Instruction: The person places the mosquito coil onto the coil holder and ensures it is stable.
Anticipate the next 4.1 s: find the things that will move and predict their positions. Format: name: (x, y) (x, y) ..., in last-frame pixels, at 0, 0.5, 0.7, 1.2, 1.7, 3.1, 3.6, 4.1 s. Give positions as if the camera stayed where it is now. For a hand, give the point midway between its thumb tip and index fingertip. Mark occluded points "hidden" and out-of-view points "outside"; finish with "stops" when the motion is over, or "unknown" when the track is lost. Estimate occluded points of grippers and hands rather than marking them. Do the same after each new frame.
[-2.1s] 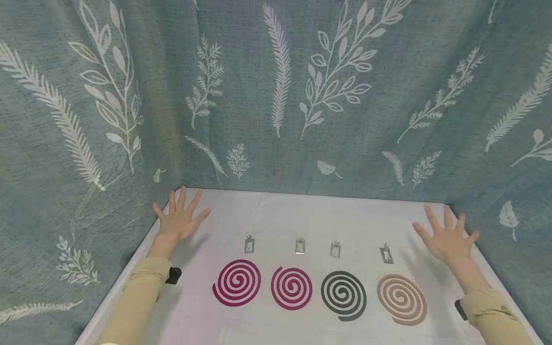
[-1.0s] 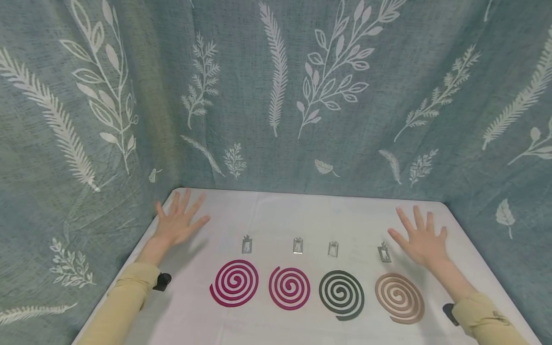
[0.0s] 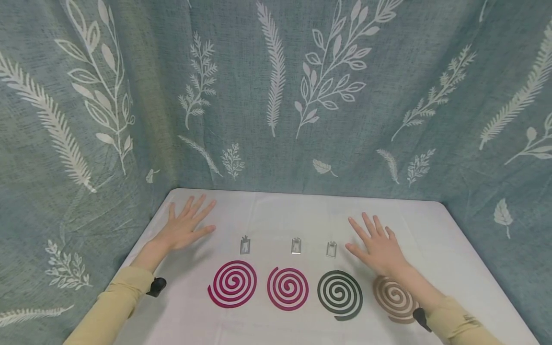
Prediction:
right hand: (335, 230) (312, 244) (303, 249) (286, 259) (268, 269) (244, 280) (248, 271) (247, 274)

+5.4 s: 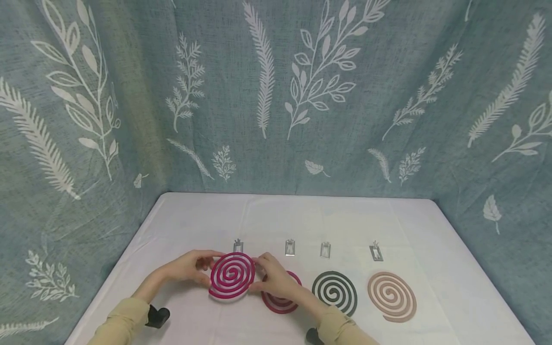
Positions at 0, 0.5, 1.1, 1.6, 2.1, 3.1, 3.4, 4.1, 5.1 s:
magenta spiral mosquito coil: (232, 275) (233, 268) (234, 257) (235, 246) (236, 236) (237, 236) (238, 237) (238, 239) (238, 243)
left hand: (211, 266) (210, 260) (212, 248) (211, 238) (211, 231) (211, 233) (213, 235) (213, 235) (213, 240)
right hand: (239, 269) (241, 264) (244, 254) (245, 243) (247, 236) (246, 238) (248, 238) (247, 239) (247, 242)

